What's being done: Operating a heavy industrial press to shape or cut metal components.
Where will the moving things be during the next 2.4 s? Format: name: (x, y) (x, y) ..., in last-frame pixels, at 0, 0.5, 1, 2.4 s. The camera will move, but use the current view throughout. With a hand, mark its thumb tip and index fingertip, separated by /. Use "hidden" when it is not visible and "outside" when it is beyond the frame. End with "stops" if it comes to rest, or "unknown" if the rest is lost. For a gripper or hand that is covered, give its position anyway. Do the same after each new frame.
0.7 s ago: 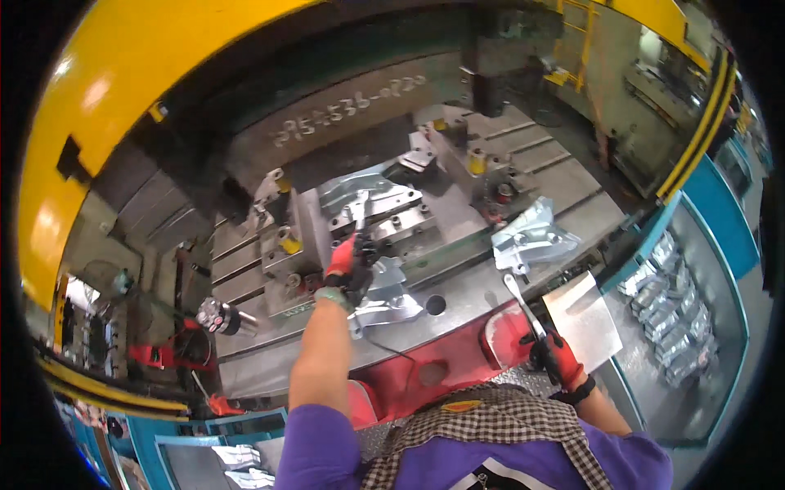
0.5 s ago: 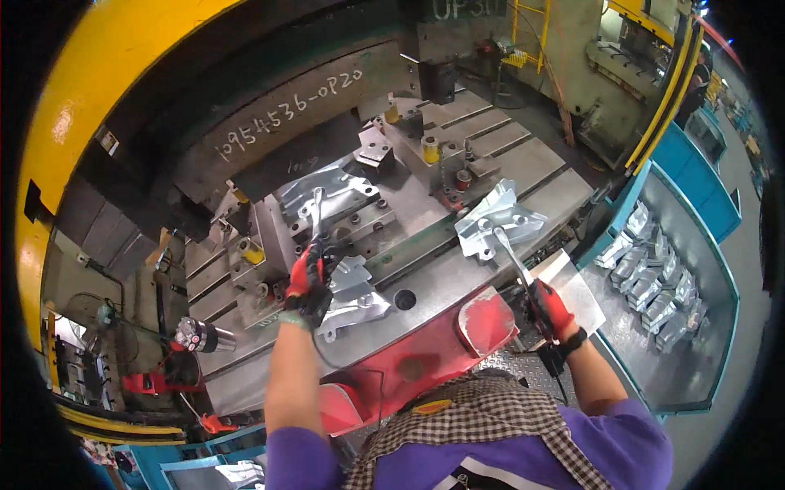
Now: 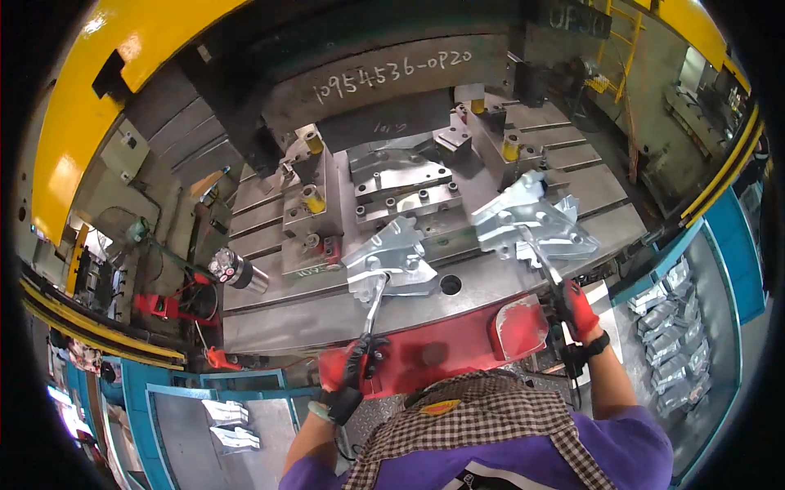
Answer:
metal pickup tool with round tip: (372, 317) (366, 314) (401, 373) (392, 391)
metal pickup tool with round tip: (543, 261) (417, 194) (447, 251) (493, 365)
stamped silver sheet metal bracket: (518, 214) (391, 161) (393, 161) hidden
left hand: (366, 342)/(384, 341) (364, 359)/(371, 346) (379, 403)/(388, 387) (380, 411)/(374, 390)
right hand: (566, 279)/(554, 291) (433, 193)/(434, 207) (465, 272)/(467, 262) (522, 376)/(519, 355)

